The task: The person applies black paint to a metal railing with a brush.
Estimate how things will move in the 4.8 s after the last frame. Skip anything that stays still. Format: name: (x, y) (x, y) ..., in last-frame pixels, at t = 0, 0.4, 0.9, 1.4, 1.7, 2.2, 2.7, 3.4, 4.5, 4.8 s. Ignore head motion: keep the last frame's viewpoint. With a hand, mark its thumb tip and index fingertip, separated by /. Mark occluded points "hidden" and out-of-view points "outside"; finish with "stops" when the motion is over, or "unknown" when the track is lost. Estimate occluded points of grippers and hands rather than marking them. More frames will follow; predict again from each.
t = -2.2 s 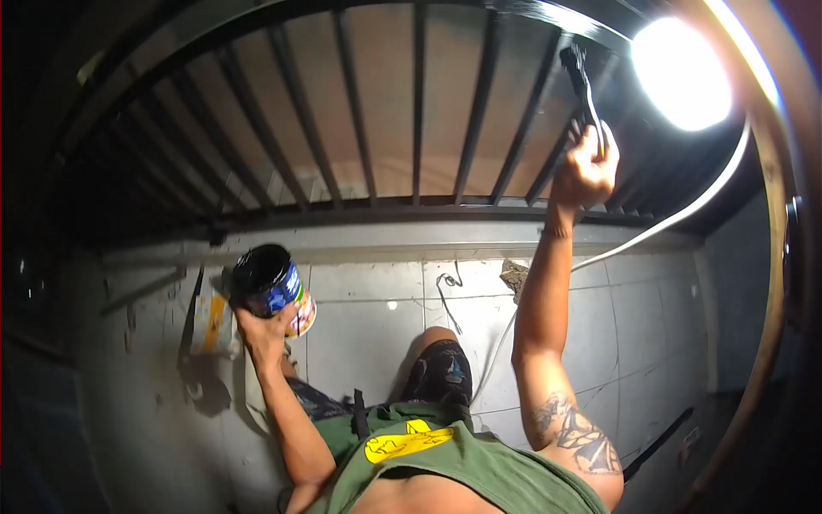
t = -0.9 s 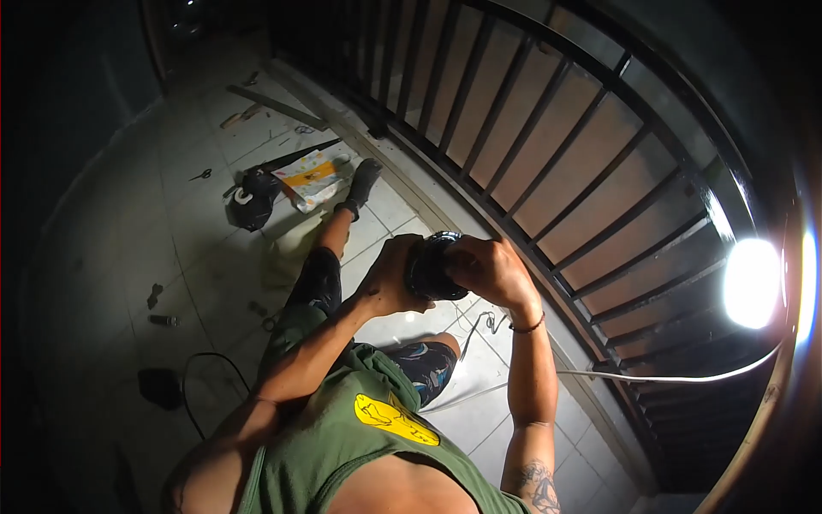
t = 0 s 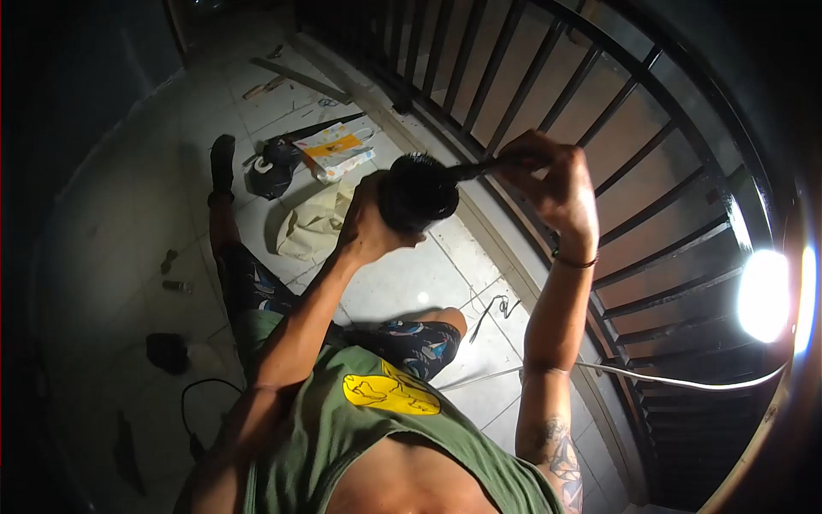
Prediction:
open can of black paint: (417, 194) (427, 161) (435, 143) (446, 130) (451, 130) (443, 138) (442, 143) (450, 140) (483, 90) (486, 85)
paintbrush with orange-tipped handle: (482, 168) (490, 138) (465, 133) (470, 115) (484, 112) (488, 132) (487, 148) (495, 149) (543, 99) (565, 84)
left hand: (418, 238)/(387, 171) (430, 209)/(399, 144) (431, 183)/(418, 124) (438, 168)/(430, 109) (447, 163)/(435, 112) (440, 164)/(430, 125) (445, 167)/(430, 132) (450, 166)/(439, 129) (484, 116)/(468, 78) (487, 111)/(471, 75)
right hand: (498, 166)/(504, 156) (506, 138)/(510, 130) (460, 149)/(460, 136) (472, 130)/(473, 119) (491, 122)/(495, 112) (494, 136)/(500, 138) (494, 153)/(498, 152) (498, 153)/(502, 153) (557, 113)/(555, 114) (576, 105)/(570, 104)

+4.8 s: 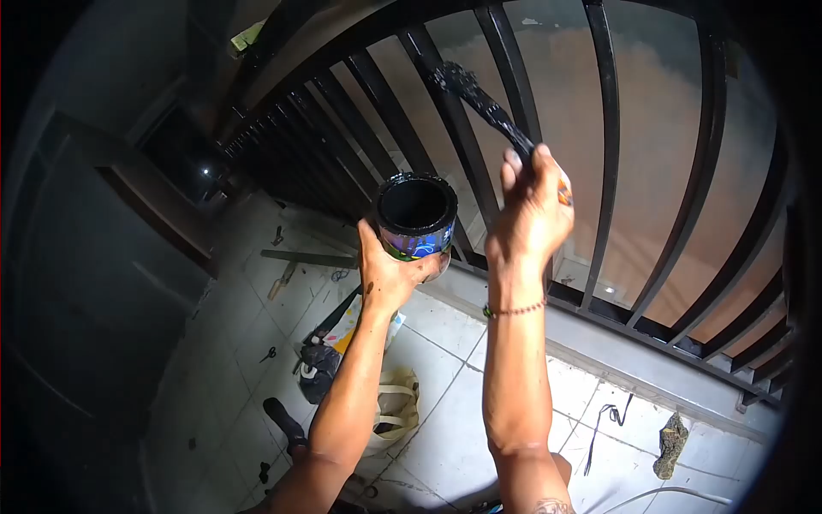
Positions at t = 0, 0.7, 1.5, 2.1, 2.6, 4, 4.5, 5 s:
open can of black paint: (416, 218) (385, 260) (379, 284) (362, 294) (378, 308) (395, 341) (395, 349) (408, 370)
paintbrush with orange-tipped handle: (505, 127) (526, 187) (531, 280) (499, 288) (487, 145) (446, 109) (464, 180) (415, 86)
left hand: (440, 257)/(388, 219) (406, 292)/(365, 255) (399, 312)/(358, 277) (380, 322)/(339, 289) (393, 336)/(358, 301) (400, 373)/(377, 328) (397, 384)/(376, 338) (406, 401)/(390, 350)
right hand: (546, 149)/(538, 152) (545, 202)/(543, 204) (539, 283)/(540, 287) (499, 301)/(506, 294) (500, 184)/(490, 171) (467, 122)/(447, 120) (475, 193)/(466, 189) (423, 95)/(422, 88)

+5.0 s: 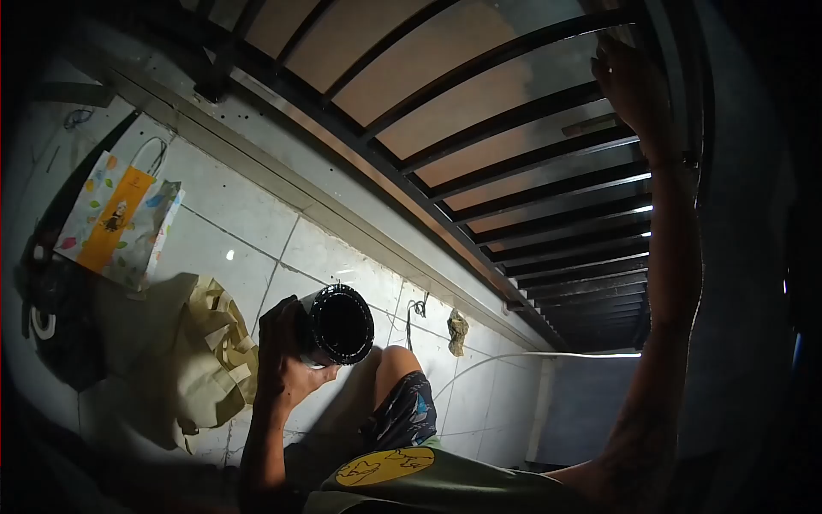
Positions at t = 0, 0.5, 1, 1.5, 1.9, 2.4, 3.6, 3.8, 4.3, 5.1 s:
open can of black paint: (333, 326) (315, 332) (306, 339) (321, 344) (329, 351) (342, 355) (362, 392) (362, 394) (382, 378) (440, 374)
paintbrush with orange-tipped handle: (604, 41) (577, 90) (431, 173) (474, 177) (507, 156) (465, 180) (442, 212) (464, 194) (459, 203) (502, 183)
left hand: (330, 365)/(294, 301) (313, 371)/(276, 309) (309, 378)/(269, 315) (322, 385)/(284, 323) (333, 390)/(289, 330) (346, 397)/(302, 338) (389, 424)/(336, 390) (388, 424)/(338, 391) (403, 411)/(360, 371) (455, 406)/(423, 369)
right hand: (597, 52)/(602, 49) (584, 53)/(592, 52) (436, 176)/(438, 171) (475, 207)/(475, 200) (516, 181)/(516, 173) (467, 197)/(473, 190) (439, 225)/(448, 220) (455, 215)/(464, 211) (450, 226)/(459, 221) (512, 190)/(502, 190)

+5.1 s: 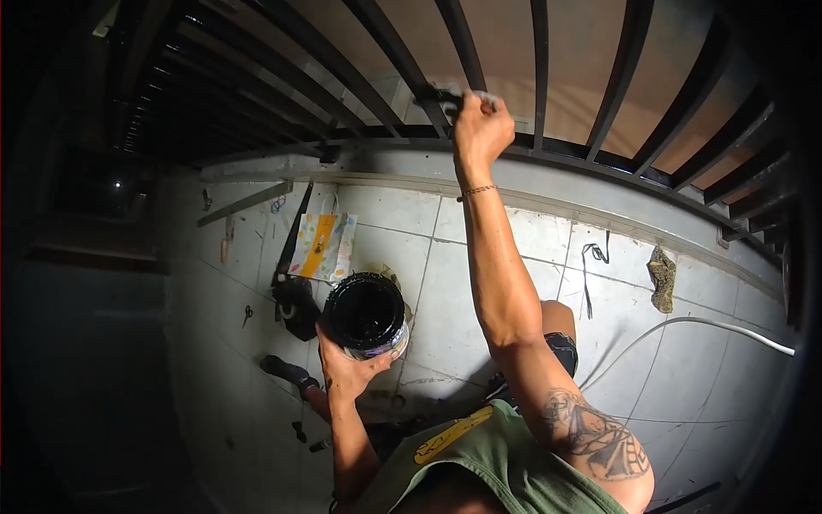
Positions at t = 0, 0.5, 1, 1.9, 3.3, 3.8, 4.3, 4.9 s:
open can of black paint: (367, 317) (369, 325) (364, 327) (357, 338) (288, 356) (293, 360) (300, 353) (294, 361)
paintbrush with orange-tipped handle: (452, 99) (489, 151) outside outside outside outside outside hidden
left hand: (398, 354)/(342, 309) (400, 363)/(338, 310) (397, 361)/(335, 316) (390, 366)/(324, 322) (316, 376)/(256, 347) (325, 381)/(263, 350) (325, 372)/(274, 346) (319, 379)/(270, 352)
right hand: (472, 93)/(475, 99) (493, 140)/(495, 146) outside outside outside outside outside unknown

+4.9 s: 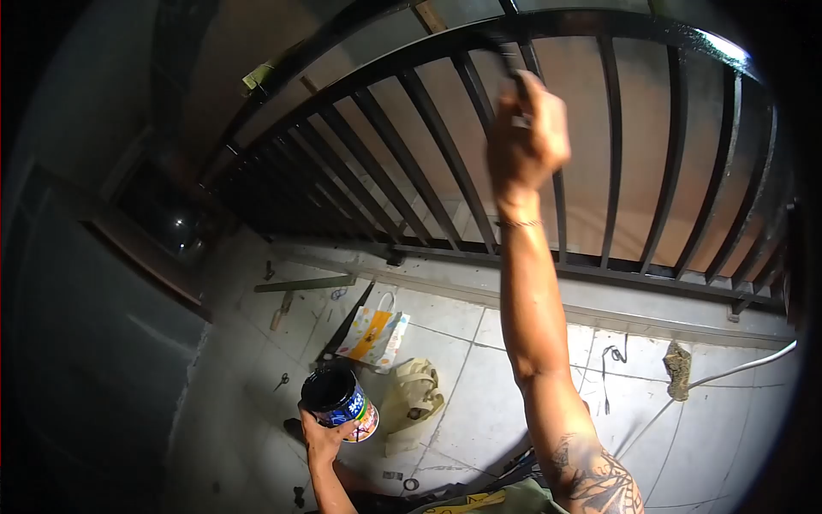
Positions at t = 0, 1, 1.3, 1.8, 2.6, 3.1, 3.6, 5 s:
open can of black paint: (339, 405) (357, 394) (362, 393) (357, 396) (359, 392) (357, 392) (362, 391) (369, 393)
paintbrush with orange-tipped handle: (512, 71) (570, 28) (478, 20) (496, 13) (756, 111) (542, 50) (601, 78) (533, 59)
left hand: (357, 423)/(320, 395) (371, 416)/(340, 386) (374, 415)/(345, 384) (369, 418)/(339, 388) (372, 413)/(341, 385) (369, 414)/(337, 384) (374, 413)/(347, 382) (384, 417)/(347, 380)
right hand: (510, 84)/(523, 72) (597, 60)/(600, 37) (521, 69)/(481, 44) (533, 60)/(496, 36) (758, 133)/(761, 125) (568, 68)/(562, 52) (616, 130)/(610, 106) (579, 78)/(566, 81)

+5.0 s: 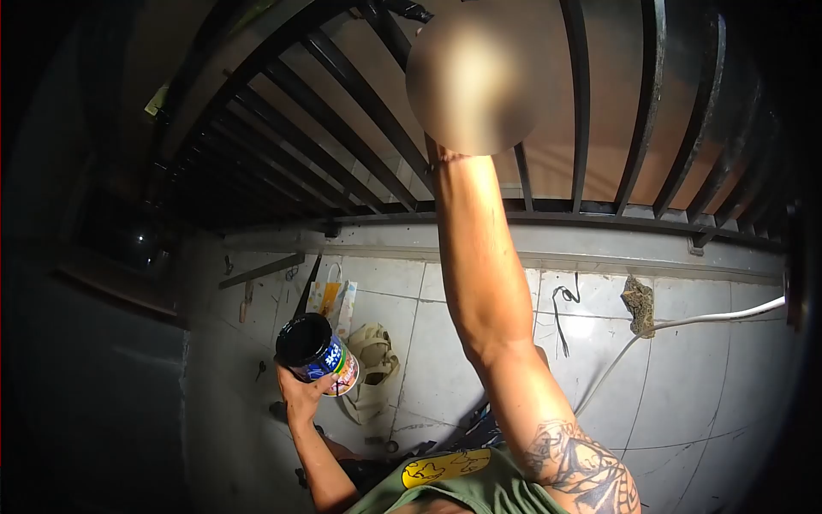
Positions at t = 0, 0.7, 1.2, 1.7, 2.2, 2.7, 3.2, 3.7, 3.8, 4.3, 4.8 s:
open can of black paint: (317, 355) (318, 354) (317, 357) (314, 356) (320, 356) (314, 360) (323, 357) (330, 351) (332, 348) (333, 348) (404, 333)
paintbrush with orange-tipped handle: (414, 13) (441, 35) (459, 51) (486, 53) (480, 50) (472, 45) (489, 86) (519, 206) (516, 186) (498, 192) (424, 333)
left hand: (334, 375)/(296, 345) (335, 375)/(299, 347) (337, 378)/(294, 342) (333, 378)/(291, 344) (338, 378)/(298, 343) (333, 380)/(292, 349) (344, 376)/(302, 345) (348, 372)/(312, 339) (349, 371)/(313, 336) (350, 369)/(313, 336) (420, 365)/(378, 322)
right hand: (461, 21)/(450, 26) (495, 90)/(487, 88) (456, 67)/(460, 59) (502, 59)/(493, 55) (499, 54)/(486, 55) (490, 76)/(479, 71) (523, 109)/(514, 105) (538, 210)/(532, 211) (527, 189)/(527, 188) (522, 196)/(518, 196) (452, 345)/(444, 336)

